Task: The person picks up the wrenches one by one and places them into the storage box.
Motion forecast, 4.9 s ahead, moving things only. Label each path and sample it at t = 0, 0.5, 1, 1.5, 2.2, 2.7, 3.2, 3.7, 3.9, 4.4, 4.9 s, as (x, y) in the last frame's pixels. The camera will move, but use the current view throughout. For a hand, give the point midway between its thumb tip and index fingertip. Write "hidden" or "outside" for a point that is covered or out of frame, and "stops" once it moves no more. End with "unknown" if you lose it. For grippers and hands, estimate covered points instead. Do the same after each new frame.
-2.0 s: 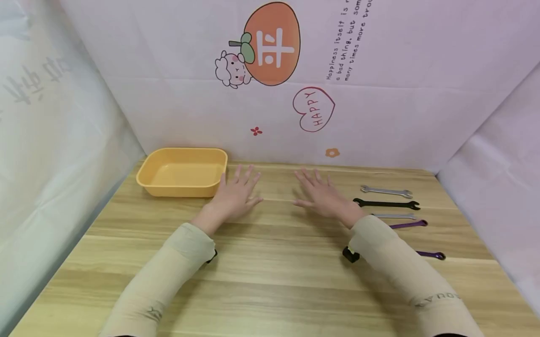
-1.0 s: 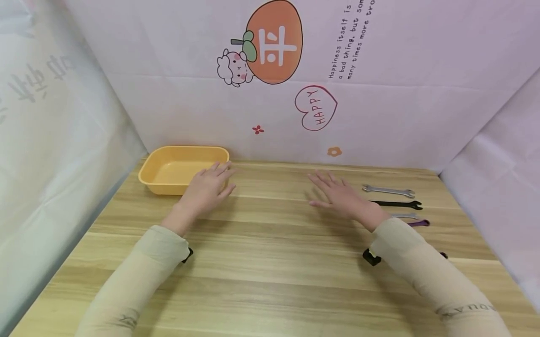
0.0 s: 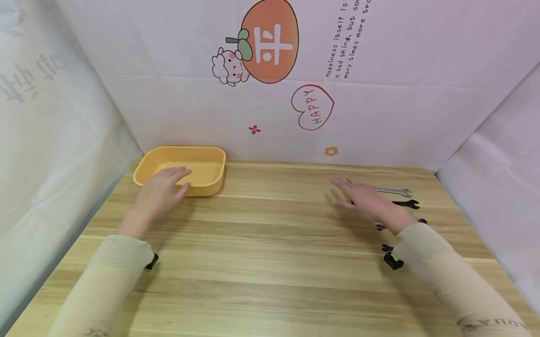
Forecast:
yellow plastic storage box: (181, 170) (181, 170) (181, 170) (181, 170) (181, 172) (182, 172) (184, 172) (188, 174) (190, 175) (197, 176) (202, 178)
left hand: (195, 179) (180, 182) (176, 185) (172, 187) (170, 187) (171, 188) (173, 189) (177, 191) (180, 191) (187, 192) (193, 195)
right hand: (337, 190) (352, 193) (369, 198) (382, 202) (388, 202) stops

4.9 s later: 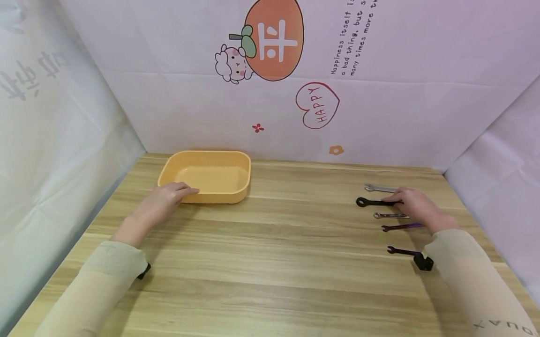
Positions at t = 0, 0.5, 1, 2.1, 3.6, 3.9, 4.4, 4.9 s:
yellow plastic storage box: (205, 177) (212, 179) (219, 180) (237, 183) (254, 187) (258, 188) (266, 189) (271, 190)
left hand: (196, 194) (201, 197) (208, 198) (228, 199) (245, 205) (249, 206) (258, 209) (262, 211)

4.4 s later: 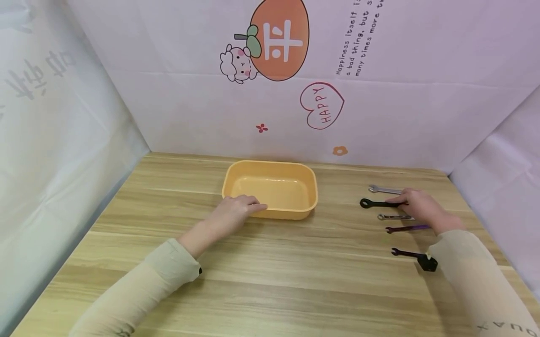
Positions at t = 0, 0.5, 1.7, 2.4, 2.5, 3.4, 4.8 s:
yellow plastic storage box: (270, 189) (274, 191) (290, 195) (298, 196) stops
left hand: (262, 209) (266, 211) (282, 216) (291, 218) (292, 218) (295, 218) (272, 195)

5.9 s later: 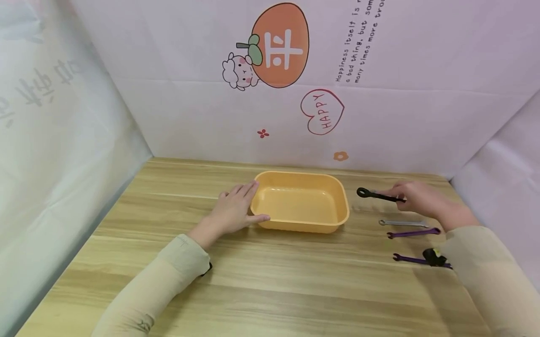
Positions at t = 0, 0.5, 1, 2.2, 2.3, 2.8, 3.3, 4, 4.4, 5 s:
black wrench: (393, 198) (389, 195) (378, 193) (347, 189) (344, 188) (333, 190) (322, 189) (311, 191) (305, 194) (302, 200)
right hand: (393, 199) (389, 195) (378, 194) (349, 190) (345, 190) (334, 190) (324, 190) (311, 192) (306, 195) (303, 201)

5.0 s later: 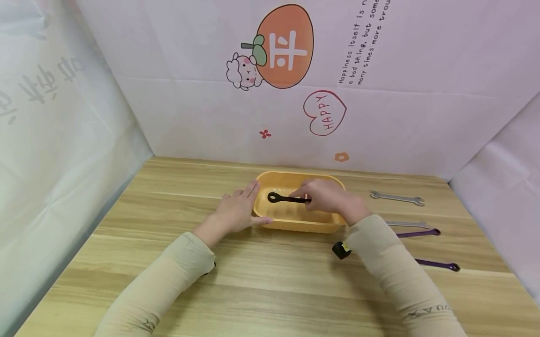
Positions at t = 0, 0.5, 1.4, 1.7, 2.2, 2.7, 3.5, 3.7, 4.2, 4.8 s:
black wrench: (304, 200) (299, 208) (297, 213) stops
right hand: (305, 201) (295, 211) (296, 213) (295, 213) (295, 214) (293, 216) (295, 215) (295, 216) (299, 210) (310, 205)

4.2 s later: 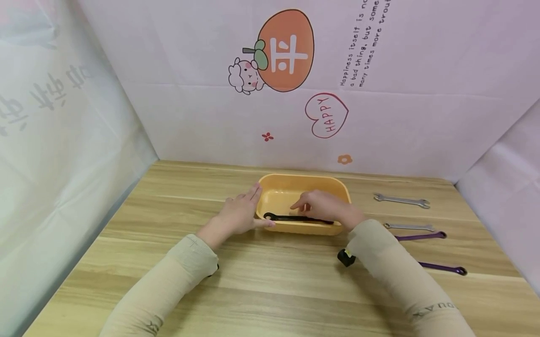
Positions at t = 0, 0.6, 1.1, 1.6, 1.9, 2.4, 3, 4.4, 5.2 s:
right hand: (301, 212) (312, 207) (324, 205) (345, 201) (357, 197) (374, 198) (388, 199) (398, 199) (395, 200)

